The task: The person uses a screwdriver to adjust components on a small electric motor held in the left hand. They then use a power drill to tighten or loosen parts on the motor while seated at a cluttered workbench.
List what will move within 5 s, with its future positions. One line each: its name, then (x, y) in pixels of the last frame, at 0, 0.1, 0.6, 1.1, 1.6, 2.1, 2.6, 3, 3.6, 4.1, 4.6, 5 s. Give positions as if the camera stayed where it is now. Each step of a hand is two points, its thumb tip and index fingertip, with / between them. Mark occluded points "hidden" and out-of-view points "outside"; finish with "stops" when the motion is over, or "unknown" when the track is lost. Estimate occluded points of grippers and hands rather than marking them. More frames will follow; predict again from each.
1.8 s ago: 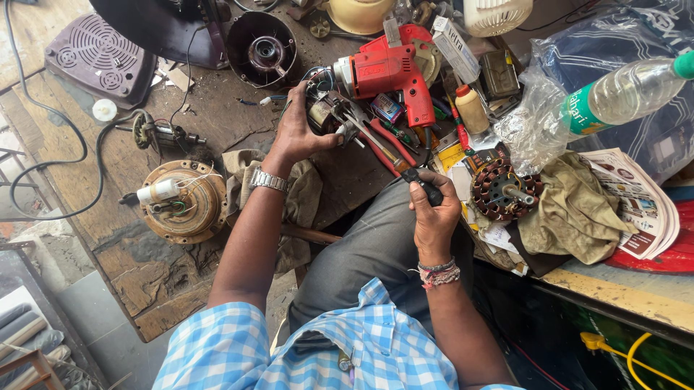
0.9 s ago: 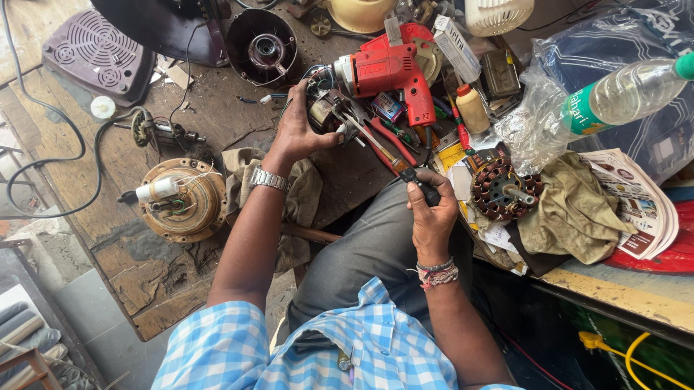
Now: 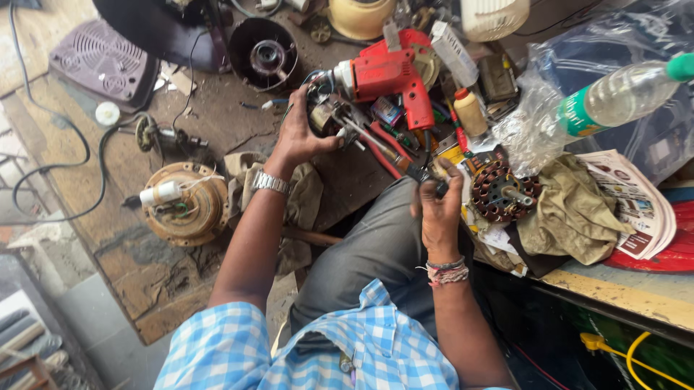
black-handled screwdriver: (404, 165) (404, 167) (408, 166) (410, 172) (411, 168) (409, 163) (415, 160) (420, 153) (417, 155) (423, 156) (419, 157) (410, 153)
left hand: (338, 140)/(314, 80) (337, 140)/(312, 79) (340, 143)/(312, 79) (340, 144)/(311, 79) (336, 143)/(311, 78) (333, 140)/(308, 73) (336, 137)/(309, 70) (341, 133)/(312, 66) (344, 131)/(318, 64) (347, 134)/(320, 67) (343, 139)/(317, 74) (334, 138)/(306, 74)
right hand: (430, 186)/(437, 165) (443, 171)/(424, 168) (428, 189)/(449, 166) (456, 182)/(443, 166) (433, 182)/(440, 167) (458, 174)/(448, 155) (443, 169)/(443, 156) (438, 182)/(456, 158) (468, 157)/(444, 152) (450, 164)/(446, 158) (433, 169)/(449, 147) (419, 177)/(428, 150)

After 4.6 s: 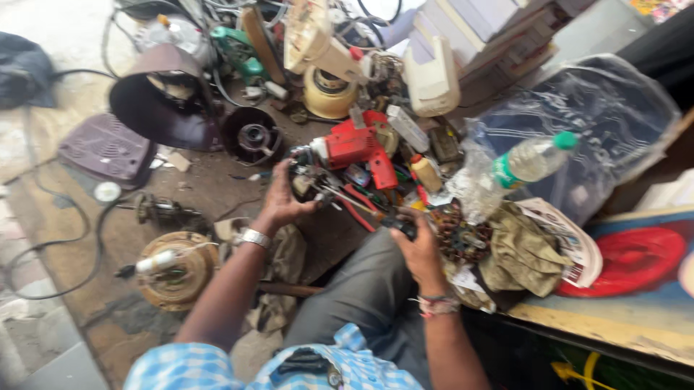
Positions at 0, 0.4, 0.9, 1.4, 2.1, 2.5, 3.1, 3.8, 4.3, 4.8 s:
small electric motor: (309, 186) (302, 183) (308, 189) (307, 195) (306, 180) (303, 176) stops
black-handled screwdriver: (378, 216) (371, 213) (368, 229) (372, 235) (360, 220) (352, 212) (339, 193) (384, 180) (382, 216) (382, 216)
left hand: (318, 204)/(295, 156) (310, 203)/(286, 155) (315, 208)/(293, 160) (317, 213)/(292, 165) (315, 201)/(291, 151) (313, 197)/(288, 148) stops
right hand: (389, 225)/(399, 208) (380, 231)/(385, 210) (372, 246)/(384, 229) (373, 248)/(386, 233) (356, 228)/(367, 211) (343, 220)/(359, 197) (337, 197)/(346, 200) (367, 172)/(368, 157) (316, 193)/(320, 177) (312, 193)/(310, 175)

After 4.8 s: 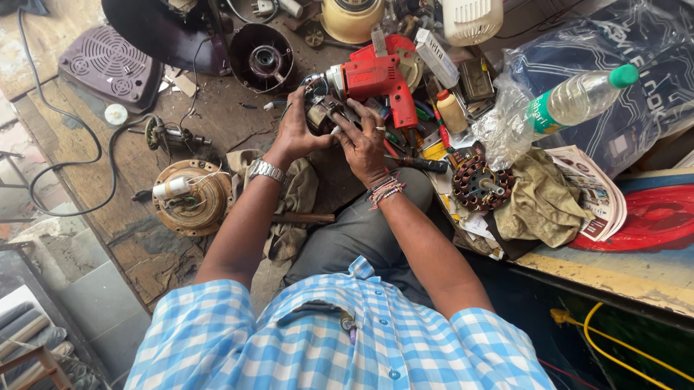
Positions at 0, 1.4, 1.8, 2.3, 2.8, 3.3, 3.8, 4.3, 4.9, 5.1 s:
long thin motor bolt: hidden hidden hidden hidden hidden hidden hidden (355, 132) (354, 132) (356, 146)
right hand: (336, 134)/(335, 114) (336, 136)/(335, 116) (337, 136)/(340, 113) (338, 137)/(337, 117) (337, 138)/(337, 117) (338, 136)/(345, 113) (345, 127)/(339, 117) (359, 138)/(358, 132) (358, 135)/(363, 133) (367, 147)/(364, 142)

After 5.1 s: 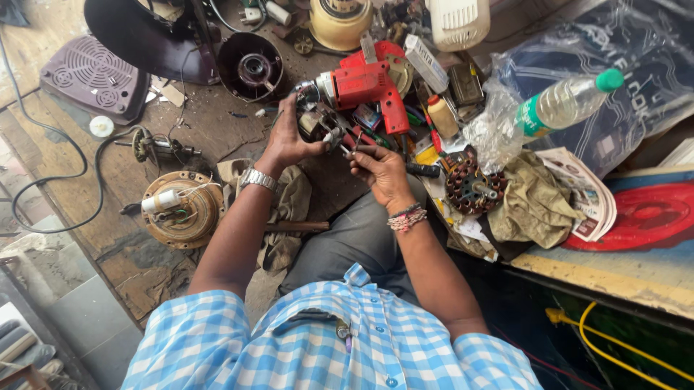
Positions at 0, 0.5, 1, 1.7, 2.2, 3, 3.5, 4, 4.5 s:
small electric motor: (318, 124) (318, 121) (320, 114) (319, 108) (315, 102) stops
black-handled screwdriver: (408, 168) (408, 168) (408, 168) (399, 159) (384, 152) (374, 150) (370, 149) (367, 144) (375, 145)
long thin motor bolt: (347, 153) (325, 182) stops
left hand: (324, 146)/(302, 90) (325, 144)/(298, 88) (327, 138)/(303, 84) (325, 120)/(298, 76) (318, 110)/(303, 85) (321, 113)/(302, 87) (321, 113)/(299, 84) (320, 111)/(300, 82) (321, 117)/(300, 83)
right hand: (358, 152)/(355, 148) (340, 185)/(335, 180) (366, 169)/(371, 161) (420, 172)/(423, 151) (401, 163)/(408, 151) (390, 159)/(398, 146) (381, 169)/(384, 153) (384, 145)/(384, 131) (386, 143)/(380, 149)

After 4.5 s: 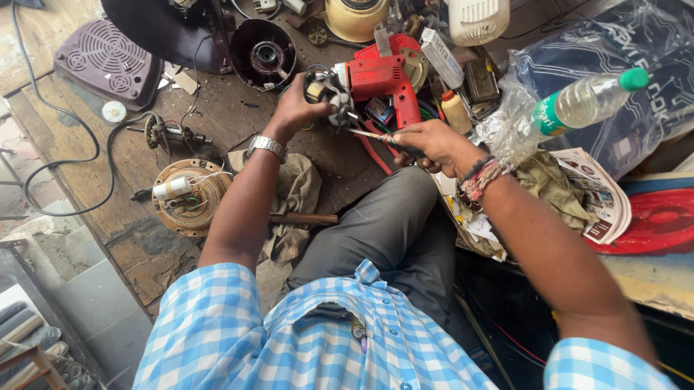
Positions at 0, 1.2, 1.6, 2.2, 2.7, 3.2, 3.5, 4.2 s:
small electric motor: (326, 97) (332, 108) (333, 110) (333, 109) (325, 113) (332, 107) (335, 117) (330, 110)
black-handled screwdriver: (388, 139) (380, 176) (385, 115) (325, 71) (315, 75) (331, 84) (381, 110) (391, 175)
left hand: (333, 110)/(313, 75) (346, 137)/(321, 79) (343, 136)/(320, 78) (345, 137)/(321, 76) (338, 133)/(310, 87) (345, 134)/(326, 78) (343, 140)/(321, 86) (335, 121)/(327, 91)
right hand: (398, 138)/(392, 144) (383, 192)/(390, 176) (378, 145)/(388, 130) (334, 93)/(342, 70) (331, 101)/(336, 83) (336, 99)/(344, 79) (367, 128)/(378, 119) (398, 192)/(402, 174)

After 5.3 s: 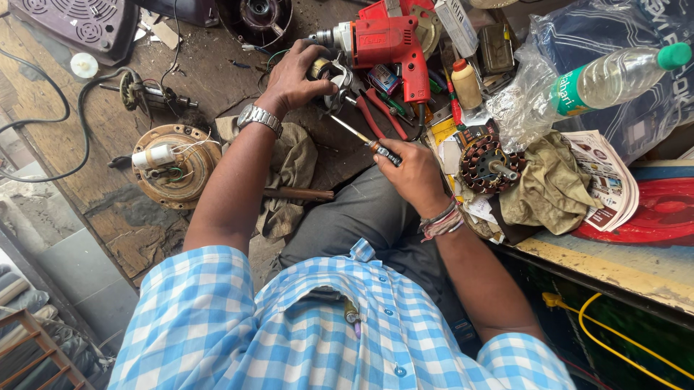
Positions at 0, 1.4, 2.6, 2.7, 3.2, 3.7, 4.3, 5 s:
black-handled screwdriver: (372, 144) (378, 141) (380, 132) (380, 131) (377, 129) (373, 142) (373, 143) (369, 134)
left hand: (331, 93)/(326, 55) (333, 87)/(326, 49) (337, 74)/(327, 42) (336, 74)/(327, 43) (335, 81)/(327, 47) (335, 95)/(328, 64) (332, 90)/(326, 60) (333, 87)/(327, 56)
right hand: (377, 156)/(381, 141) (381, 152)/(385, 134) (384, 143)/(389, 125) (384, 143)/(388, 124) (383, 145)/(384, 124) (374, 148)/(372, 141) (374, 142)/(370, 129) (375, 152)/(370, 131)

